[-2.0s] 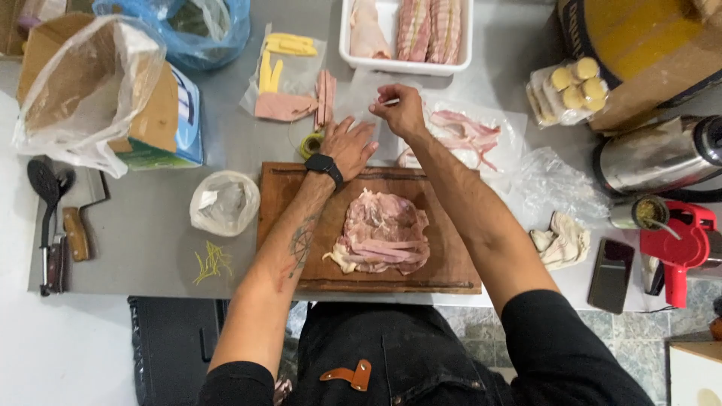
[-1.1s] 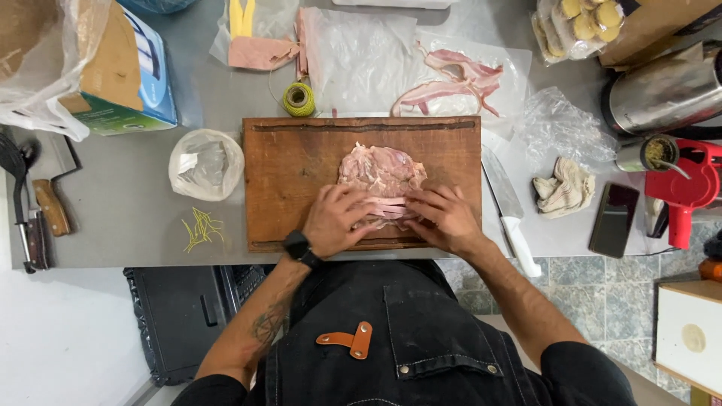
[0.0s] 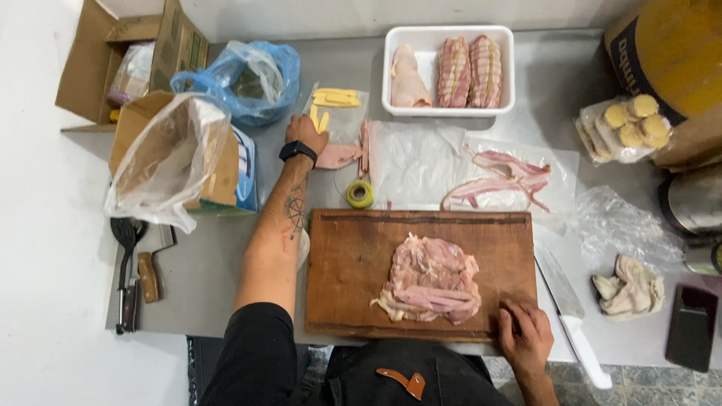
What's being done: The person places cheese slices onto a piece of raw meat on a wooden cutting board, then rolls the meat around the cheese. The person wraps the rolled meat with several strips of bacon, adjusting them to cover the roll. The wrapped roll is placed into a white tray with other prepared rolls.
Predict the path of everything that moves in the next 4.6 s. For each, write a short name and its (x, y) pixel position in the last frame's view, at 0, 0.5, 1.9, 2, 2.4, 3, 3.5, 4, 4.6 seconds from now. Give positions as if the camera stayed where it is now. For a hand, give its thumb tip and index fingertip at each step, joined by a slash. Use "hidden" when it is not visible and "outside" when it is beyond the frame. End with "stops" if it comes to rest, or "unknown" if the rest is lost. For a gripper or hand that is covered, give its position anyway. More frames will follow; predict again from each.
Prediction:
yellow cheese stick: (324, 122) (316, 115) (430, 310) (435, 309) (423, 317) (430, 306) (429, 313) (427, 314) (434, 312)
yellow cheese stick: (314, 116) (308, 113) (403, 281) (406, 285) (445, 318) (445, 313) (438, 314) (435, 310) (420, 296)
left hand: (327, 132)/(310, 125) (321, 130)/(307, 115) (399, 284)/(400, 263) (398, 288)/(401, 273) (437, 312)/(434, 291) (429, 310)/(434, 293) (423, 320)/(426, 298) (424, 326)/(425, 301) (424, 315)/(416, 310)
right hand: (504, 310)/(508, 302) (500, 286)/(503, 271) (449, 324)/(442, 307) (449, 315)/(447, 301) (435, 313)/(439, 298) (444, 311)/(442, 303) (444, 318)/(439, 304) (442, 319)/(441, 313) (437, 332)/(445, 313)

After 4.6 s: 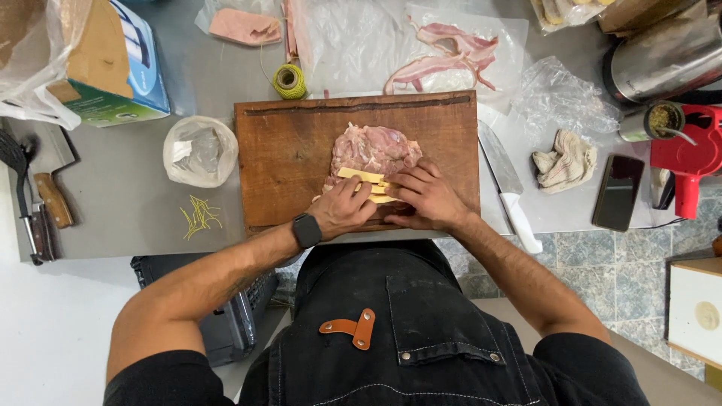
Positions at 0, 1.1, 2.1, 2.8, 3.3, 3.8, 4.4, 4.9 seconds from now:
raw boneless chicken piece: (373, 165) (377, 154) (379, 145) (360, 149) stops
yellow cheese stick: (361, 176) (386, 160) (385, 150) (339, 157) (345, 157) (361, 156) (360, 154) hidden
left hand: (371, 204)/(363, 201) (376, 178)/(372, 157) (371, 160)/(367, 152) (334, 184)/(332, 162) (342, 187)/(344, 168) (339, 161)/(348, 153) (356, 175)/(364, 162) (358, 167)/(359, 154)
right hand: (384, 216)/(390, 196) (396, 190)/(398, 162) (384, 181)/(384, 161) (369, 169)/(369, 154) (369, 176)/(371, 165) (375, 175)/(378, 173) (377, 174)/(369, 161) (372, 168)/(371, 158)

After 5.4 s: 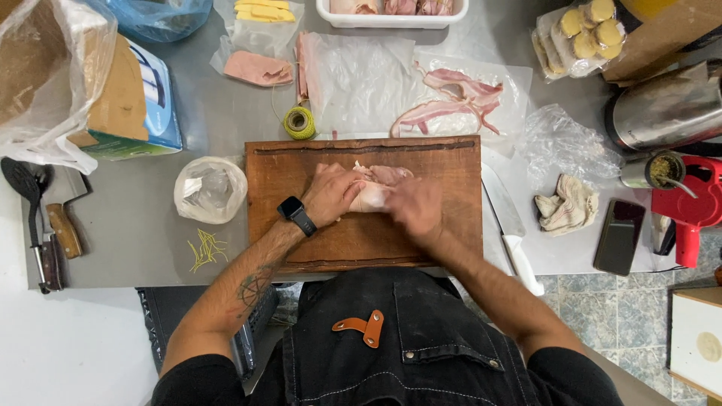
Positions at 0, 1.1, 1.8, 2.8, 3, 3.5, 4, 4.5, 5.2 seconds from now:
raw boneless chicken piece: (373, 188) (377, 183) (381, 172) (376, 198) (378, 211) (371, 216) (376, 213) stops
left hand: (361, 186)/(363, 182) (373, 203)/(368, 170) (381, 181)/(376, 155) (373, 219)/(374, 184) (374, 233)/(375, 198) (351, 241)/(324, 183) (330, 229)/(331, 212) (346, 233)/(338, 219) (345, 233)/(346, 227)
right hand: (393, 208)/(395, 200) (384, 198)/(378, 186) (384, 179)/(383, 159) (390, 211)/(386, 184) (391, 215)/(387, 199) (393, 231)/(390, 198) (355, 237)/(338, 204) (355, 236)/(342, 208) (355, 244)/(340, 213)

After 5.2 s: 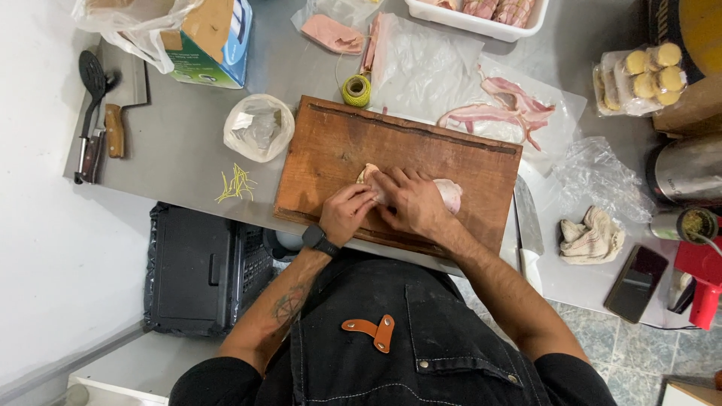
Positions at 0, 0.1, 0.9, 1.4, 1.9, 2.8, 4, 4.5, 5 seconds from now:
raw boneless chicken piece: (410, 192) (410, 191) (414, 192) (414, 192) (415, 192) (414, 193) (419, 194) (426, 196) (422, 199)
left hand: (375, 199)/(377, 194) (375, 198)/(376, 196) (378, 202)/(374, 192) (386, 201)/(371, 167) (388, 200)/(376, 175) (375, 203)/(382, 198) (375, 213)/(376, 203) (447, 218)/(457, 185) (442, 219)/(454, 182)
right hand: (382, 211)/(376, 177) (385, 215)/(374, 175) (389, 210)/(378, 176) (387, 207)/(380, 173) (392, 210)/(386, 169) (390, 215)/(384, 169) (392, 209)/(386, 168) (475, 207)/(476, 189) (469, 198)/(468, 182)

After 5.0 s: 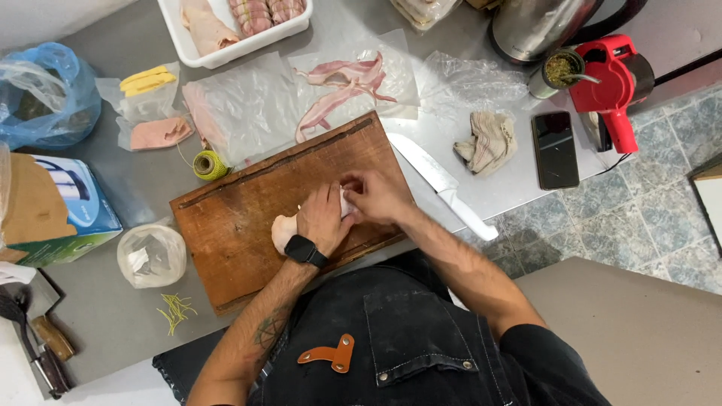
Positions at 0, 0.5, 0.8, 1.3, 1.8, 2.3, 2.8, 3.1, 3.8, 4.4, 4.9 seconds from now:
wide bacon strip: (344, 72) (344, 72) (344, 72) (344, 72) (344, 72) (344, 72) (344, 72) (344, 72) (345, 72) (246, 51) (271, 200)
crumpled off-white cloth: (486, 142) (486, 142) (486, 142) (486, 142) (486, 142) (486, 142) (493, 140) (508, 150) (504, 130) (500, 142) (500, 142)
left hand: (351, 218)/(336, 183) (319, 258)/(301, 197) (307, 247)/(301, 209) (311, 260)/(284, 213) (308, 243)/(268, 202) (303, 250)/(234, 224) (424, 226)/(395, 188) (499, 148)/(499, 154) (382, 70)/(373, 69) (233, 20)/(239, 29) (240, 194)/(228, 183)
right hand: (345, 195)/(338, 180) (341, 225)/(322, 189) (329, 227)/(313, 205) (333, 240)/(316, 193) (334, 230)/(318, 200) (333, 244)/(322, 181) (470, 169)/(495, 137) (511, 177)/(510, 160) (469, 156)/(478, 134) (350, 100)/(350, 52) (305, 217)/(300, 201)

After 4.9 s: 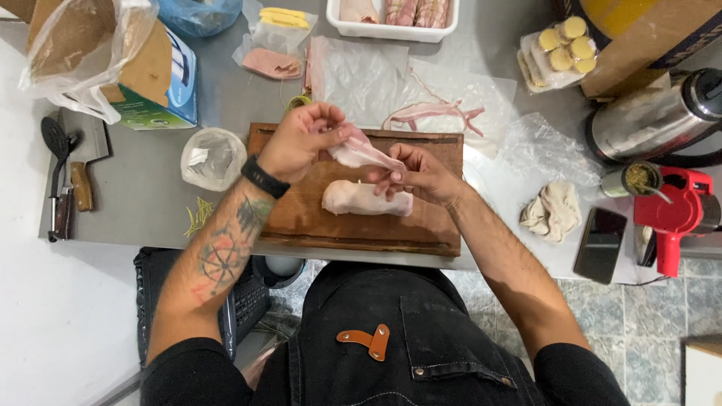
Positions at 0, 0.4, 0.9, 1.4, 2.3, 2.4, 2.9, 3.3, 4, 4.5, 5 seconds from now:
wide bacon strip: (363, 151) (363, 196) (368, 196) stops
narrow bacon strip: (422, 111) (422, 111) (422, 111) (422, 111) (421, 110) (420, 111) (402, 115) (370, 170) (361, 178) (362, 179) (355, 158)
left hand: (349, 131)/(341, 118) (336, 190)/(329, 177) (341, 191)/(339, 178) (312, 179)/(309, 172) (395, 131)/(389, 120) (394, 122)/(388, 120) (375, 115)/(374, 104) (358, 156)/(367, 157) (330, 177)/(330, 169) (326, 185)/(327, 179) (313, 169)/(320, 165)
right hand: (391, 178)/(391, 163) (386, 190)/(386, 179) (392, 190)/(398, 177) (421, 184)/(427, 175) (445, 115)/(447, 103) (443, 117)/(445, 109) (432, 130)/(441, 121) (379, 180)/(369, 143) (389, 178)/(390, 177) (398, 173)/(399, 173) (391, 162)/(385, 156)

